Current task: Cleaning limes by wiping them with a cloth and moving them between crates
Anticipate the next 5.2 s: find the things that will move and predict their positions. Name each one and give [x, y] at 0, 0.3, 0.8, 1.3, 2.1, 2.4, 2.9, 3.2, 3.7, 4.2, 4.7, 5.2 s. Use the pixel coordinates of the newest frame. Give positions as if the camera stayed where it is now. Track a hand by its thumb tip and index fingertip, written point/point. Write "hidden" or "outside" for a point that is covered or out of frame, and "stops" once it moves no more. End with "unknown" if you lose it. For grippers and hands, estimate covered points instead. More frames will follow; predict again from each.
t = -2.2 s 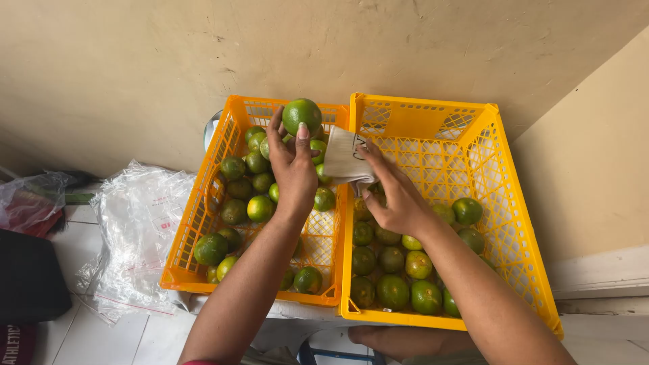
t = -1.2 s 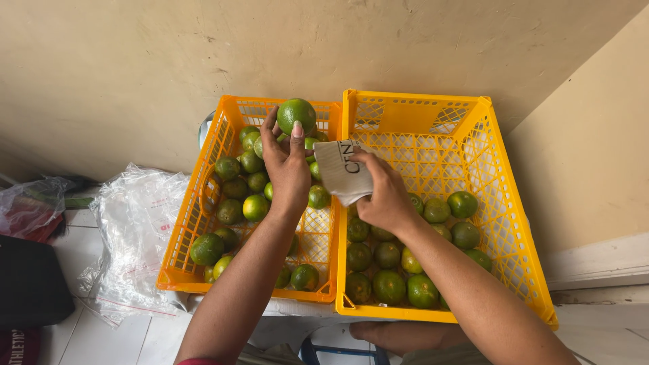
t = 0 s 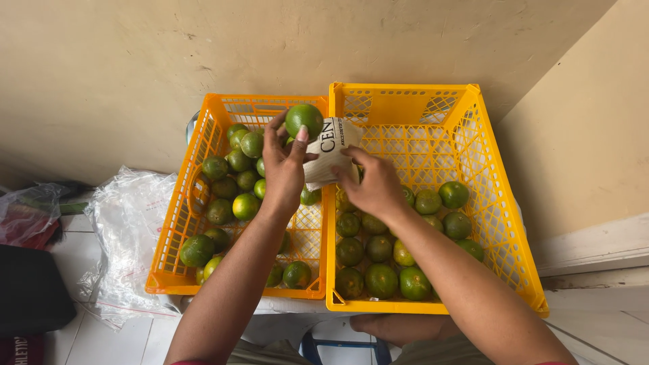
dark green lime: [304, 122] [349, 141] [381, 141] [400, 171] stops
white cloth with black lettering: [334, 150] [323, 145] [323, 145] [323, 145] [323, 145] [323, 145] [323, 145] [323, 145] [322, 146] [377, 160] [390, 150] [354, 164]
yellow-green lime: [245, 206] [245, 206] [245, 206] [245, 206] [245, 206] [245, 206] [250, 206] [252, 206] [249, 182] [272, 176] [352, 136] [344, 153]
left hand: [302, 130]/[288, 112] [342, 152]/[337, 128] [364, 171]/[356, 134] [371, 196]/[371, 171] [370, 191]/[368, 170] [362, 183]/[362, 166] [286, 184]/[279, 171] [258, 219]/[242, 197] [243, 190]/[246, 165] [274, 179]/[269, 152] [350, 139]/[345, 117] [349, 154]/[340, 139]
right hand: [336, 166]/[338, 148] [369, 144]/[365, 121] [385, 141]/[392, 126] [403, 162]/[410, 159] [400, 164]/[407, 156] [402, 163]/[409, 155] [314, 178]/[307, 161] [257, 217]/[247, 191] [301, 206]/[291, 147] [376, 135]/[387, 137] [407, 135]/[396, 125] [358, 161]/[358, 134]

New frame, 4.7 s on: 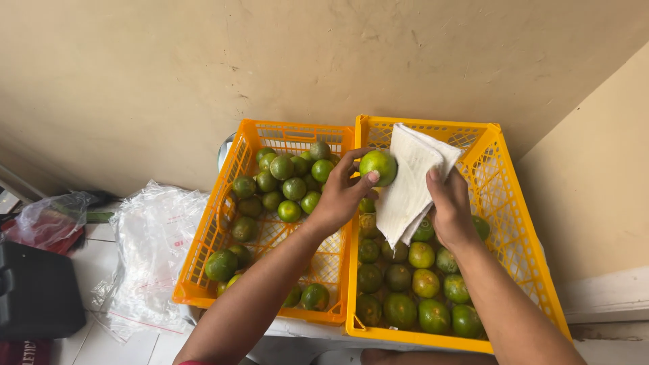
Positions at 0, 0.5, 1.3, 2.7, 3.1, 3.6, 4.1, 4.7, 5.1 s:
white cloth with black lettering: [413, 182] [379, 194] [384, 192] [384, 191] [389, 193] [383, 185] stops
yellow-green lime: [377, 167] [368, 183] [375, 188] [374, 183] [376, 180] [372, 180] [364, 176] [366, 176] [370, 177]
left hand: [376, 170]/[372, 150] [374, 184]/[365, 169] [384, 196]/[373, 171] [374, 188]/[370, 173] [366, 184]/[367, 168] [368, 183]/[366, 170] [355, 180]/[358, 169] [356, 179]/[359, 165] [361, 178]/[369, 168]
right hand: [432, 170]/[421, 160] [385, 192]/[385, 167] [391, 189]/[386, 162] [385, 192]/[381, 167] [397, 191]/[393, 155] [379, 196]/[383, 159] [382, 192]/[374, 162] [382, 196]/[375, 164] [382, 194]/[381, 161]

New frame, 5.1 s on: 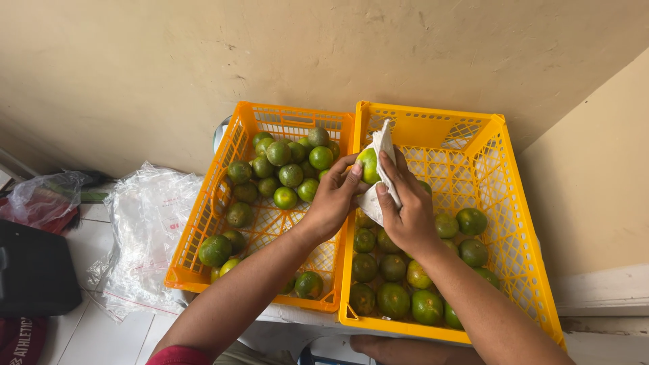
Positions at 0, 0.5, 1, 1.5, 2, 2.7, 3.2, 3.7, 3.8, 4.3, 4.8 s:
white cloth with black lettering: [379, 175] [374, 178] [378, 179] [389, 183] [394, 185] [396, 189] [385, 180] [377, 176] [379, 176] [370, 179] [388, 183]
left hand: [360, 166]/[368, 156] [356, 164]/[357, 151] [360, 168]/[358, 156] [365, 172]/[364, 162] [367, 174]/[368, 164] [371, 176]/[372, 160] [369, 173]/[366, 150] [357, 168]/[361, 150] [370, 172]/[365, 144] [360, 167]/[357, 149] [373, 177]/[370, 144]
right hand: [381, 184]/[381, 149] [377, 188]/[369, 159] [384, 182]/[373, 156] [395, 174]/[386, 153] [401, 172]/[389, 153] [407, 170]/[400, 161] [390, 181]/[386, 154] [375, 192]/[373, 160] [379, 191]/[375, 158] [371, 191]/[363, 161] [396, 179]/[388, 154]

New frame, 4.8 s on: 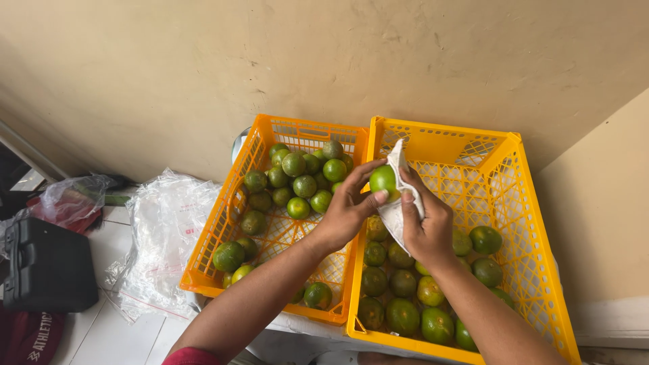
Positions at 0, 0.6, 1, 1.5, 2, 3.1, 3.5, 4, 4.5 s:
yellow-green lime: [384, 182] [391, 190] [389, 181] [381, 175] [389, 182] [388, 182] [391, 189] [397, 190] [400, 196]
left hand: [386, 190]/[383, 159] [391, 198]/[392, 166] [386, 192]/[386, 161] [369, 178]/[377, 162] [389, 196]/[387, 164] [381, 186]/[386, 163] [390, 195]/[396, 165] [393, 196]/[396, 174] [393, 197]/[397, 176]
right hand: [408, 194]/[401, 169] [416, 190]/[406, 168] [414, 192]/[408, 162] [392, 200]/[397, 165] [409, 199]/[411, 164] [404, 193]/[400, 165] [412, 191]/[404, 168] [424, 188]/[410, 164] [432, 187]/[408, 167]

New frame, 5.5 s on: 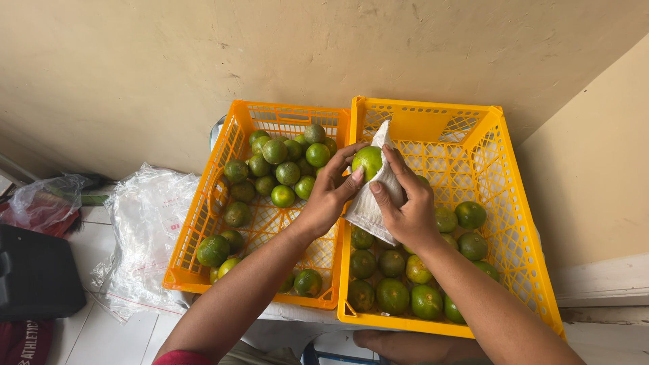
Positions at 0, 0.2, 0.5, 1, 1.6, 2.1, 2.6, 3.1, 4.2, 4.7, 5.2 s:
yellow-green lime: [367, 163] [360, 172] [367, 162] [359, 171] [355, 174] [360, 168] [357, 171] [358, 172] [374, 177] [375, 170] [376, 172]
left hand: [358, 165]/[363, 142] [347, 159]/[363, 160] [359, 166]/[362, 147] [344, 151]/[367, 149] [340, 156]/[361, 163] [346, 155]/[361, 156] [341, 155]/[357, 158] [345, 157]/[366, 162] [373, 180]/[378, 159] [373, 178]/[378, 153] [370, 179]/[377, 149]
right hand: [375, 184]/[386, 147] [363, 192]/[369, 154] [374, 185]/[383, 147] [364, 188]/[370, 146] [360, 194]/[363, 156] [367, 189]/[368, 152] [363, 193]/[366, 154] [364, 196]/[371, 157] [387, 186]/[385, 148] [387, 183]/[389, 143] [389, 183]/[390, 144]

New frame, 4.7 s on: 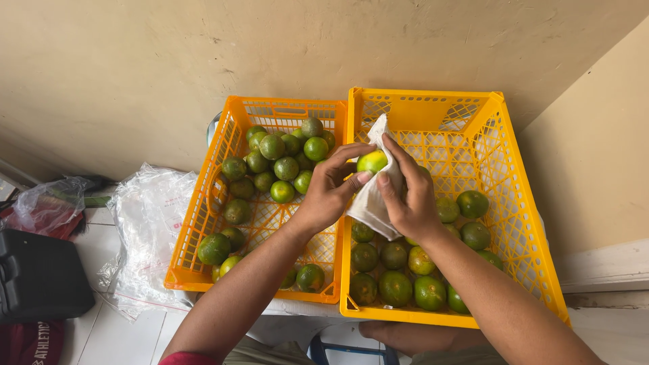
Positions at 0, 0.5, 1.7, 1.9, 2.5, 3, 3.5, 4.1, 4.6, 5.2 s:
left hand: [370, 172]/[375, 145] [366, 172]/[373, 141] [355, 164]/[367, 160] [353, 166]/[364, 166] [372, 177]/[378, 170] [356, 156]/[373, 154] [364, 165]/[365, 141] [348, 158]/[350, 142] [342, 149]/[367, 141] [350, 156]/[365, 139]
right hand: [384, 176]/[385, 135] [386, 177]/[386, 136] [388, 173]/[387, 132] [385, 166]/[380, 133] [408, 163]/[384, 137] [374, 174]/[370, 138] [378, 173]/[388, 132] [365, 183]/[374, 143] [376, 183]/[386, 135] [370, 187]/[378, 140]

